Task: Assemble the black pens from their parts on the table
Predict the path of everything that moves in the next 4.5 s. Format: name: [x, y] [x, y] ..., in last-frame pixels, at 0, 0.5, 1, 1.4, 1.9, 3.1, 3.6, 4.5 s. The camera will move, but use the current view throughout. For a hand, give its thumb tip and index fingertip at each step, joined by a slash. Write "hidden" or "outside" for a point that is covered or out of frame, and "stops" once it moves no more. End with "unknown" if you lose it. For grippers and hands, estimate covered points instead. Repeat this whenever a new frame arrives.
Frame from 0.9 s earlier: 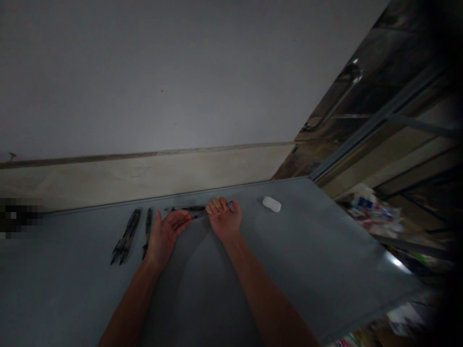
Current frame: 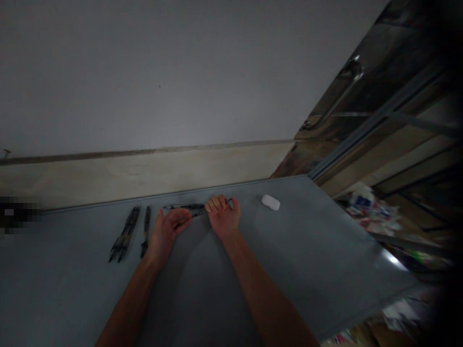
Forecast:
black retractable pen: [213, 207] [213, 209] [213, 209] [212, 209] [211, 208] [209, 209] [208, 211] [190, 205]
left hand: [161, 203]/[185, 213] [160, 202]/[185, 212] [184, 211]/[184, 213] [188, 213]/[186, 213] [187, 213]/[185, 214] [191, 215]/[192, 220] [198, 223]/[195, 222] [172, 207]/[175, 216]
right hand: [230, 191]/[228, 207] [230, 192]/[228, 207] [229, 192]/[228, 207] [228, 193]/[227, 207] [228, 192]/[227, 207] [224, 193]/[226, 208] [223, 194]/[226, 208] [207, 193]/[197, 198]

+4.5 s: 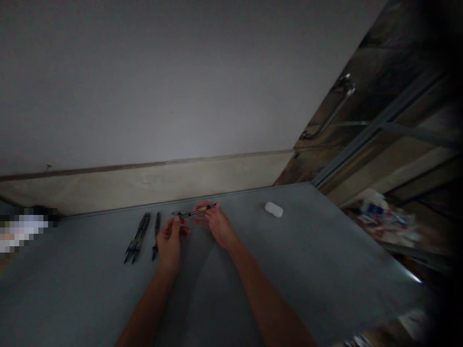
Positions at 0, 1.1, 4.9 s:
black retractable pen: [197, 211] hidden [157, 235]
right hand: [213, 200]/[204, 205] [201, 212]/[194, 220] [208, 213]/[203, 219]

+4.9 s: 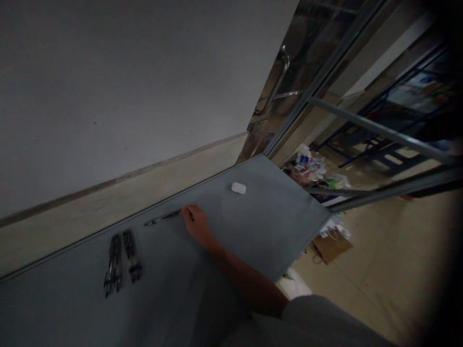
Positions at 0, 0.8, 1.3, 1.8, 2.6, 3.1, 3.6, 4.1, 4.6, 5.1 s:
right hand: [182, 209]/[179, 217] [179, 207]/[180, 213] [180, 206]/[184, 217] [178, 209]/[187, 220] [173, 210]/[177, 208] [172, 219]/[175, 225] [174, 225]/[174, 231] [175, 218]/[171, 222] [175, 219]/[170, 220] [174, 222]/[169, 222]

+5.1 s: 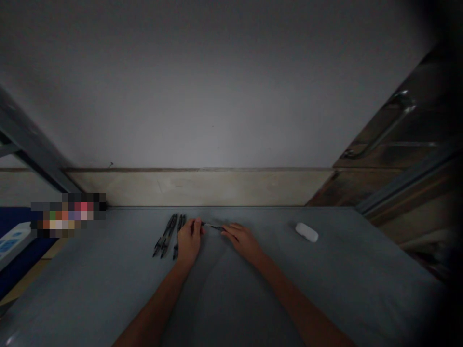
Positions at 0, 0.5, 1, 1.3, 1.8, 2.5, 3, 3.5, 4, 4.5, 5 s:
black retractable pen: [214, 227] [214, 227] [214, 226] [220, 225] [224, 228] [223, 233] stops
left hand: [200, 216]/[201, 231] [201, 216]/[202, 234] [201, 215]/[200, 233] [205, 216]/[203, 232] [214, 221]/[212, 239] [224, 236]/[224, 242] [220, 234]/[222, 237] stops
right hand: [220, 231]/[215, 230] [221, 230]/[217, 232] [225, 229]/[217, 231] [226, 225]/[226, 229] [231, 221]/[232, 222] [223, 229]/[225, 232] [223, 228]/[222, 232] [222, 232]/[221, 230] [223, 230]/[220, 229] [225, 227]/[223, 228] [223, 229]/[222, 234]

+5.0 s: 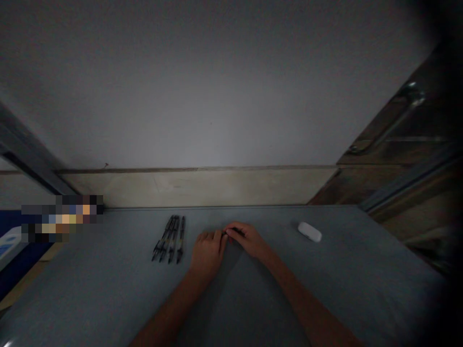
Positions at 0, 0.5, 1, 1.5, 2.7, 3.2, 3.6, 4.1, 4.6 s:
black retractable pen: [224, 232] [223, 233] [223, 233] [222, 231] [210, 237] [206, 235] [207, 236] [209, 236] [213, 240]
black pen grip section with tip: hidden hidden hidden hidden [240, 216] [234, 222] [235, 223] [227, 220] [225, 217]
left hand: [220, 236]/[222, 240] [217, 235]/[220, 241] [217, 234]/[217, 241] [217, 234]/[217, 239] [214, 229]/[215, 242] [209, 227]/[214, 237] [210, 228]/[214, 238] [212, 229]/[215, 238] [218, 233]/[220, 239]
right hand: [224, 230]/[223, 235] [223, 235]/[220, 232] [224, 235]/[220, 233] [227, 229]/[224, 228] [239, 212]/[238, 215] [234, 224]/[229, 224] [232, 224]/[227, 224] [229, 221]/[224, 220] [231, 217]/[223, 223]

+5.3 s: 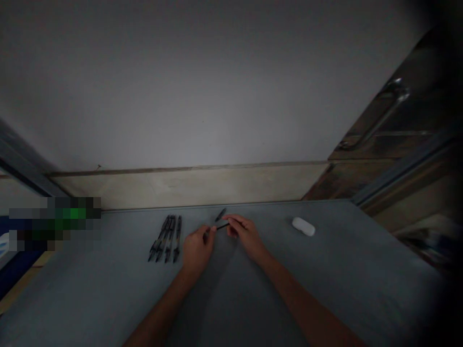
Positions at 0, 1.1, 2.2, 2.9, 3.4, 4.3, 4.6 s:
black retractable pen: [205, 235] [197, 231] stops
left hand: [212, 228]/[213, 238] [212, 223]/[208, 228] [211, 222]/[206, 232] [212, 225]/[208, 232] [212, 223]/[207, 234] [212, 223]/[208, 235] [213, 224]/[205, 239]

